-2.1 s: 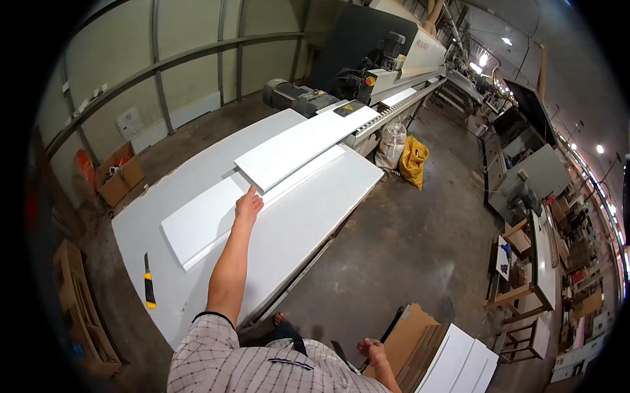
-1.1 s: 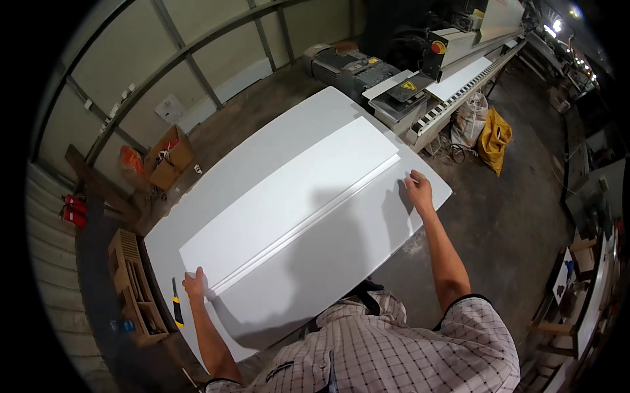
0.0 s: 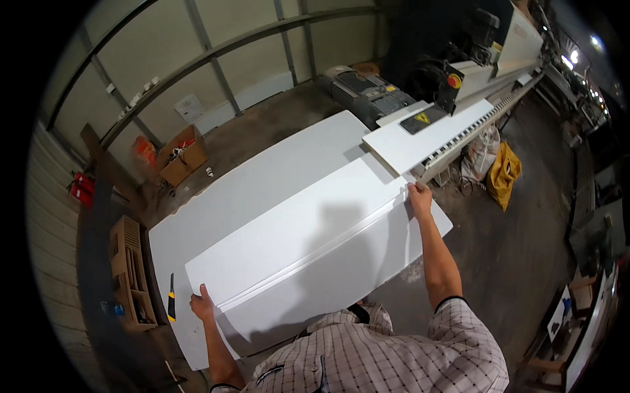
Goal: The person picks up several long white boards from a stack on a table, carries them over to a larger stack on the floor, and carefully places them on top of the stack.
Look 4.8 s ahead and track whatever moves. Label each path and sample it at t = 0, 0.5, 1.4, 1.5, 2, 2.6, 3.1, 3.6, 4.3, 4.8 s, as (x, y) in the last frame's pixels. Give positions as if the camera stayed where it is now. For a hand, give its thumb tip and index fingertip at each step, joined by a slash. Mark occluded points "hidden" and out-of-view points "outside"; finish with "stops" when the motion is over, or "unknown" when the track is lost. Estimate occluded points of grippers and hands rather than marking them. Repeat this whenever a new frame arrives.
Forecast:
stack of long white boards: (297, 228) (280, 233) stops
yellow and black utility knife: (171, 301) (171, 301) (171, 301) (171, 301) (171, 301) (171, 301) (174, 302) (228, 384) (358, 329) (348, 335)
long white board: (295, 223) (278, 229) stops
long white board: (429, 135) (402, 144) (354, 182) (350, 192) (324, 272) (302, 319) (295, 300) stops
left hand: (204, 286)/(198, 298) (263, 260)/(247, 251) (300, 251)/(302, 250) (286, 275)/(289, 272) (241, 365)/(241, 359) (227, 378)/(230, 377) (180, 301)/(175, 299) (231, 376)/(229, 376) (357, 318)/(343, 322) (346, 323)/(332, 327)
right hand: (410, 184)/(415, 183) (385, 174)/(386, 185) (386, 179)/(384, 184) (412, 168)/(410, 173) (392, 250)/(395, 255) (378, 306)/(374, 306) (318, 333)/(303, 327) (315, 339)/(302, 343) (375, 273)/(357, 277) (369, 272)/(351, 273)

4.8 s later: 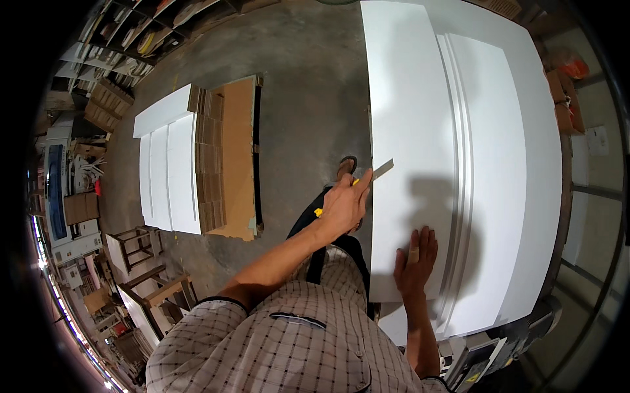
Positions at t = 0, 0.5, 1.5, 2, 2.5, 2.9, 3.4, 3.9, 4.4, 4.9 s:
yellow and black utility knife: (352, 189) (352, 130) (349, 21) (339, 10) (349, 5) (360, 184) (352, 244) (351, 36) outside (442, 2)
left hand: (365, 192)/(369, 172) (365, 133)/(367, 116) (356, 32)/(361, 28) (350, 19)/(350, 18) (353, 17)/(363, 11) (365, 208)/(384, 202) (367, 253)/(388, 253) (367, 43)/(377, 43) (354, 23)/(371, 17) (450, 20)/(464, 17)
right hand: (403, 250)/(417, 232) (402, 253)/(416, 234) (404, 266)/(416, 247) (402, 273)/(416, 252) (403, 270)/(417, 251) (407, 257)/(420, 237) (415, 251)/(422, 233) (407, 263)/(419, 245) (398, 275)/(412, 261) (388, 255)/(409, 270)

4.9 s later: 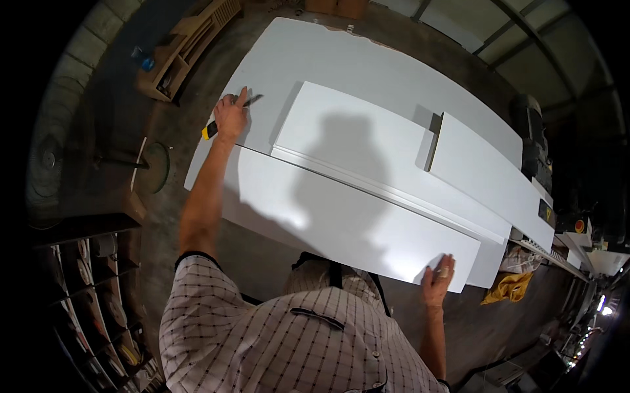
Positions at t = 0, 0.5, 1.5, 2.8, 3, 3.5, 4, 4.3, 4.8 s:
stack of long white boards: (384, 157) (384, 157) (384, 157) (421, 180) (423, 181) (370, 242) (351, 246) (388, 236) (396, 228)
yellow and black utility knife: (226, 120) (254, 116) stops
long white board: (345, 221) (345, 221) (345, 221) (392, 179) (392, 181) hidden hidden hidden hidden
long white board: (497, 182) (497, 182) (428, 180) hidden hidden hidden hidden hidden hidden
left hand: (242, 109)/(244, 91) (231, 151)/(213, 142) (278, 135)/(269, 126) (272, 128)/(260, 136) (277, 122)/(265, 126) (266, 135)/(266, 117) (254, 125)/(252, 114) (215, 148)/(217, 123) (218, 183)/(214, 154)
right hand: (432, 269)/(449, 258) (484, 263)/(494, 265) (456, 261)/(467, 260) (505, 232)/(500, 232) (503, 236)/(498, 236) (449, 318)/(440, 316) (441, 312)/(434, 306) (491, 291)/(493, 279) (505, 286)/(508, 266)

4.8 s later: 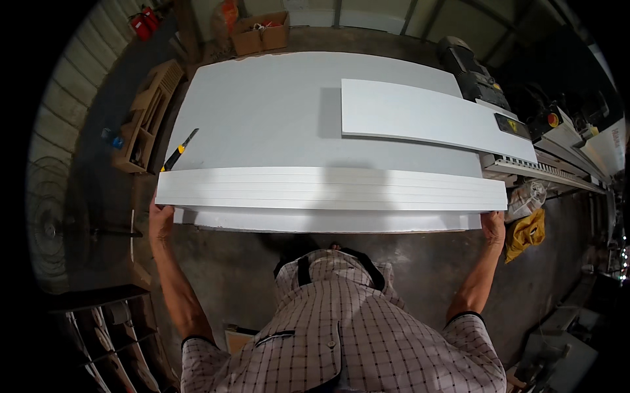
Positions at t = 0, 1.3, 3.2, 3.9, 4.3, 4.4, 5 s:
stack of long white boards: (333, 191) (324, 192) (349, 240) (242, 332) (193, 337) (184, 335) (178, 375)
right hand: (497, 208)/(491, 190) (513, 200)/(505, 192) (497, 278)/(484, 266) outside/(201, 382) (133, 347)/(143, 338) (128, 343)/(137, 333) (145, 392)/(146, 384)

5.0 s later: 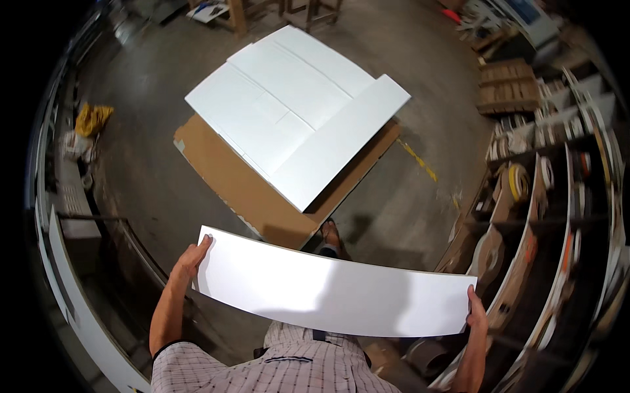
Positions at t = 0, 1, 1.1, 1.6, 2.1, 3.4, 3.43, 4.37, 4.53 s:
stack of long white boards: (333, 293) (355, 155) (351, 154) (351, 155) (356, 165) (349, 148) (348, 149) (339, 155) (340, 157)
left hand: (210, 235)/(215, 250) (284, 193)/(282, 203) (284, 190)/(282, 202) (282, 192)/(281, 203) (275, 209)/(273, 217) (382, 91)/(370, 94) (382, 91)/(369, 94) (367, 75)/(367, 91) (373, 75)/(366, 91)
right hand: (471, 285)/(462, 287) (416, 74)/(412, 85) (411, 73)/(407, 83) (402, 72)/(400, 83) (398, 77)/(398, 87) (402, 103)/(393, 110) (402, 104)/(393, 110) (408, 118)/(392, 116) (408, 119)/(393, 118)

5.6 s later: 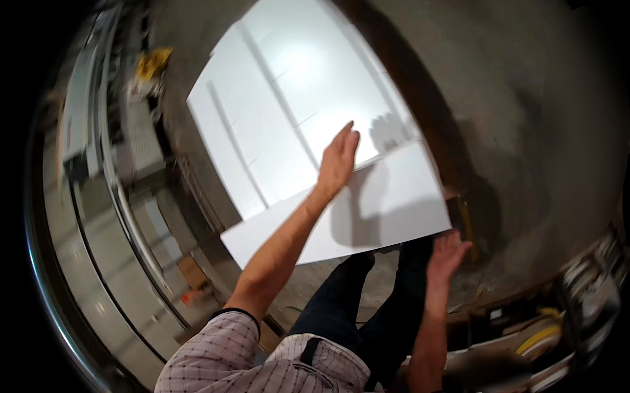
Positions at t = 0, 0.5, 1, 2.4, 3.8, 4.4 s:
stack of long white boards: (340, 211) (340, 211) (297, 206) (250, 266) stops
left hand: (357, 138)/(349, 129) (276, 266)/(291, 266) (260, 249)/(284, 246) (286, 266)/(296, 259) (288, 331)/(293, 330) (237, 297)/(242, 296)
right hand: (469, 242)/(454, 228) (352, 229)/(357, 208) (241, 204)/(257, 194) (322, 244)/(321, 220) (266, 294)/(274, 297) (267, 273)/(270, 277)

